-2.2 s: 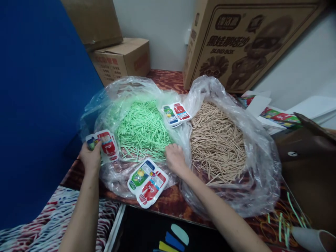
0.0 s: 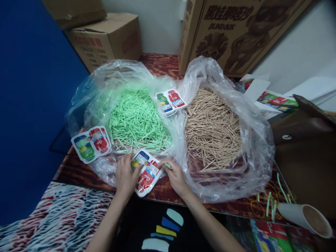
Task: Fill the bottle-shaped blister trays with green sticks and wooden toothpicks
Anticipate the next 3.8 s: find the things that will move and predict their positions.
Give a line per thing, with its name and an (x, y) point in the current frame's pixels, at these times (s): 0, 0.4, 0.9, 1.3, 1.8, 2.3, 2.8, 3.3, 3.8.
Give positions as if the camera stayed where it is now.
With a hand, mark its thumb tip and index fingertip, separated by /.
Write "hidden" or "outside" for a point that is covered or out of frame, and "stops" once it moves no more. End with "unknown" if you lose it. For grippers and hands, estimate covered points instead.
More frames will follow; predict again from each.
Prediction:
green and red bottle-shaped pack: (145, 172) (143, 171) (144, 170) (140, 167) (147, 179) (168, 186) (173, 177) (177, 177) (184, 178)
small bunch of green sticks: (168, 166) (169, 166) (169, 166) (169, 165) (170, 165) (187, 151) (175, 156) hidden hidden
left hand: (140, 163)/(135, 155) (134, 159)/(136, 159) (132, 159)/(134, 158) (132, 157)/(133, 158) (143, 166)/(145, 168) (161, 168)/(163, 172) (163, 163)/(166, 164) (168, 173)/(168, 168) (171, 173)/(168, 172)
right hand: (163, 165)/(159, 169) (163, 164)/(160, 168) (164, 165)/(160, 168) (164, 164)/(160, 168) (165, 165)/(162, 168) (186, 146)/(184, 148) (177, 160)/(174, 149) (181, 167)/(171, 158) (180, 170)/(169, 165)

